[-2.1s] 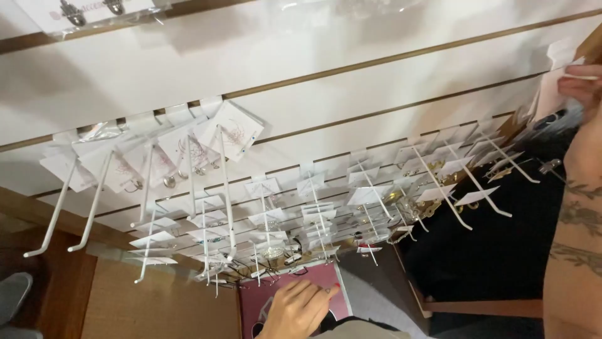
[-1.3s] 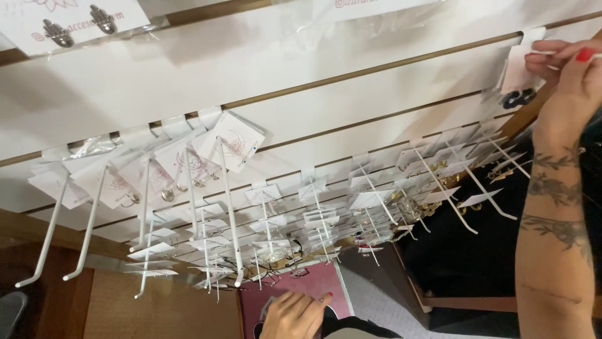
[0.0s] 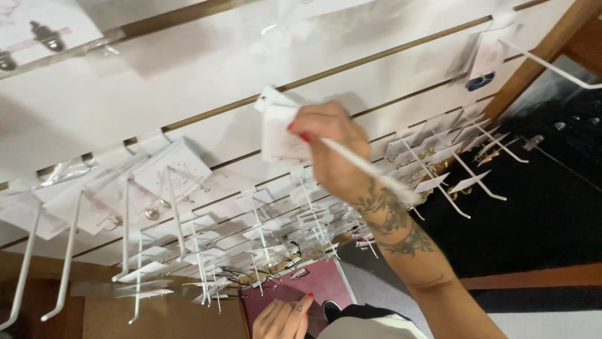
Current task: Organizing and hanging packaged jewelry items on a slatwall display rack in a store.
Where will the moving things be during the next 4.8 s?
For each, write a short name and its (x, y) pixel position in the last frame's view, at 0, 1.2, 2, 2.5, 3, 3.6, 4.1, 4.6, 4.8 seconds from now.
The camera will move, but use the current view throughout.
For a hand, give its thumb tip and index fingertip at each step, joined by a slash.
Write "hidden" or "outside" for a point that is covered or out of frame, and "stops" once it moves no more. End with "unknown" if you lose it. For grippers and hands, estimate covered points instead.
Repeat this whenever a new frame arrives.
long white hook with carded small earrings: (290, 132) (468, 60) stops
white hook with carded dangling earrings: (171, 176) (171, 176) (167, 175) (382, 106) (446, 73) (434, 73) stops
white hook with bagged thick silver hoops: (132, 193) (132, 193) (132, 193) (132, 193) (132, 193) (132, 193) (132, 193) (183, 226) (297, 183)
left hand: (297, 302)/(310, 296) (319, 302)/(324, 302) (278, 333)/(288, 324) (299, 306)/(305, 306) (305, 307)/(317, 304) (306, 306)/(313, 305) (290, 329)/(299, 319) (273, 326)/(286, 312) (288, 316)/(295, 311)
right hand: (305, 120)/(297, 126) (487, 69)/(493, 56) (165, 168)/(151, 178) (413, 84)/(405, 82) (489, 50)/(474, 48) (447, 135)/(471, 119) (142, 208)/(116, 201) (185, 205)/(172, 215) (303, 181)/(302, 178)

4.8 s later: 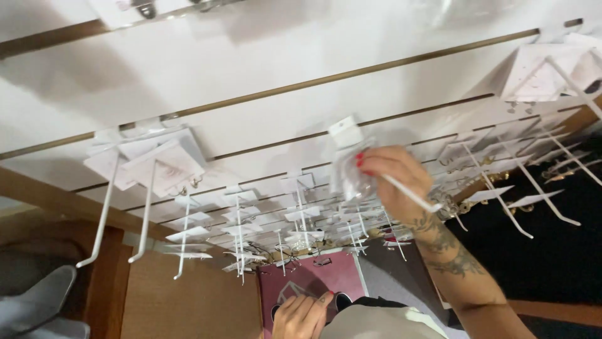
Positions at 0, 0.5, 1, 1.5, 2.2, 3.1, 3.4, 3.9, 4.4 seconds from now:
white hook with bagged thick silver hoops: (354, 169) (500, 87) (494, 81) hidden hidden (506, 75) stops
white hook with carded thin hoop earrings: (165, 165) (165, 165) (165, 165) (165, 165) (140, 170) (458, 103) (462, 105) (464, 86) hidden
left hand: (321, 299)/(328, 295) (347, 292)/(346, 295) (343, 300)/(350, 296) (319, 312)/(329, 305) (256, 338)/(268, 330) (306, 320)/(316, 322) (303, 317)/(317, 319) (309, 316)/(317, 316) (297, 325)/(295, 314)
right hand: (362, 169)/(362, 165) (548, 68)/(536, 63) (515, 89)/(518, 77) (304, 185)/(296, 172) (167, 160)/(118, 166) (520, 91)/(506, 85) (514, 101)/(512, 89) (498, 94)/(482, 77) (432, 152)/(437, 139)

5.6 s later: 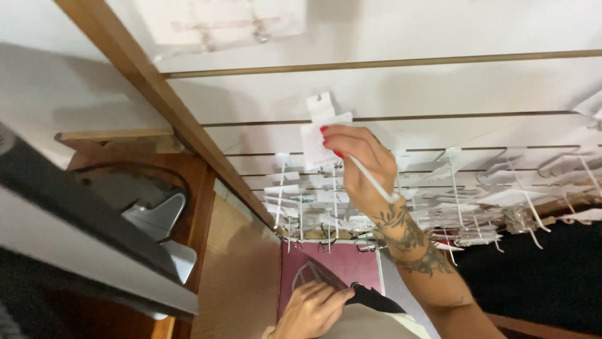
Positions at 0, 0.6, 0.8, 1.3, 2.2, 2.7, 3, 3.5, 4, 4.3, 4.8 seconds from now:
white hook with carded small dark earrings: (325, 143) (593, 98) outside outside outside outside (570, 126) (292, 119) (278, 97) (268, 100) (262, 99)
left hand: (338, 295)/(349, 290) (383, 280)/(397, 282) (407, 285)/(403, 282) (410, 289)/(414, 284) (566, 140)/outside outside (557, 117)/(565, 111) (287, 112)/(289, 107) (272, 94)/(278, 87) (268, 110)/(259, 102) outside
right hand: (352, 140)/(330, 140) outside outside outside (526, 259)/(543, 250) (542, 262)/(559, 255) (535, 255)/(555, 252) (501, 247)/(510, 239) (507, 250)/(521, 244) (503, 252)/(512, 242) (520, 264)/(535, 256)

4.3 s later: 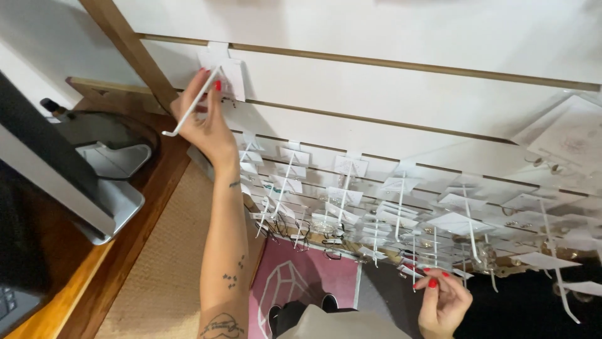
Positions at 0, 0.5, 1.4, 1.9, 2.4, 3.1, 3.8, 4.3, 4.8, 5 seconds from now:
white hook with carded thin hoop earrings: (564, 132) (564, 132) outside outside (349, 124) (264, 86) (256, 84) (251, 87) stops
left hand: (215, 85)/(202, 73) (534, 160)/(569, 149) outside outside (345, 125)/(352, 120) (248, 79)/(251, 71) (246, 87)/(246, 77) (353, 166)/(348, 164) outside outside
right hand: (434, 282)/(443, 273) (445, 297)/(458, 291) (454, 299)/(464, 288) (442, 290)/(448, 280) (448, 285)/(453, 274) (427, 278)/(433, 269) (433, 279)/(439, 268) (430, 279)/(432, 268) (460, 309)/(464, 300) (470, 319)/(480, 311)

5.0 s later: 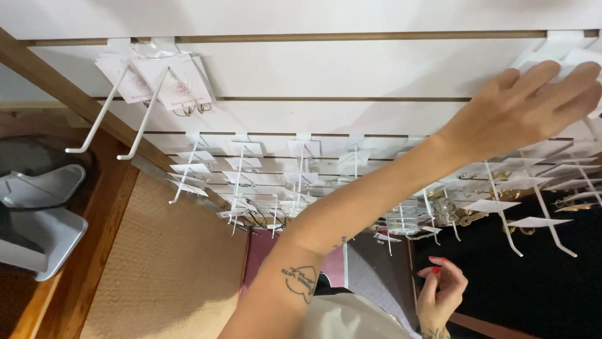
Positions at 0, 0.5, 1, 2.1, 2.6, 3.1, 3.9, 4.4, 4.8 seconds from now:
white hook with carded dangling earrings: hidden hidden hidden hidden hidden hidden (576, 86) outside (573, 113)
white hook with bagged thick silver hoops: (560, 64) (437, 103) (312, 143) (223, 86) (221, 90) (210, 95) stops
left hand: (561, 70)/(592, 80) (562, 64)/(591, 71) (307, 140)/(306, 136) (201, 84)/(206, 80) (211, 96)/(206, 85) (270, 174)/(255, 166) (485, 170)/(503, 150) outside (538, 100)/(579, 98)
right hand: (437, 271)/(443, 262) (429, 265)/(432, 255) (408, 249)/(406, 240) (391, 244)/(388, 234) (390, 245)/(386, 234) (386, 244)/(383, 233) (399, 253)/(396, 241) (422, 269)/(421, 255) (423, 264)/(422, 252)

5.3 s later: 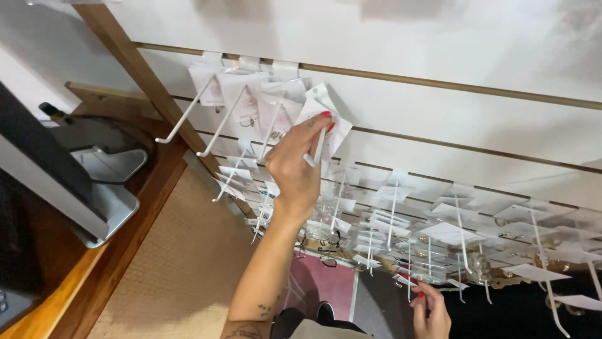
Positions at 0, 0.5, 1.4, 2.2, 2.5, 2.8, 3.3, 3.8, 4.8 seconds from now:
long white hook with carded small earrings: hidden hidden hidden hidden hidden (406, 175) (373, 135) (364, 137) (365, 122)
white hook with carded dangling earrings: (325, 127) (340, 111) (323, 111) stops
left hand: (319, 125)/(330, 121) (330, 107)/(341, 102) (395, 239)/(398, 246) unknown
right hand: (423, 298)/(421, 283) (419, 299)/(418, 286) (415, 302)/(414, 285) (442, 332)/(441, 318) (430, 322)/(429, 305) (415, 302)/(410, 289) (404, 309)/(398, 292) (412, 305)/(406, 289) (404, 310)/(398, 294)

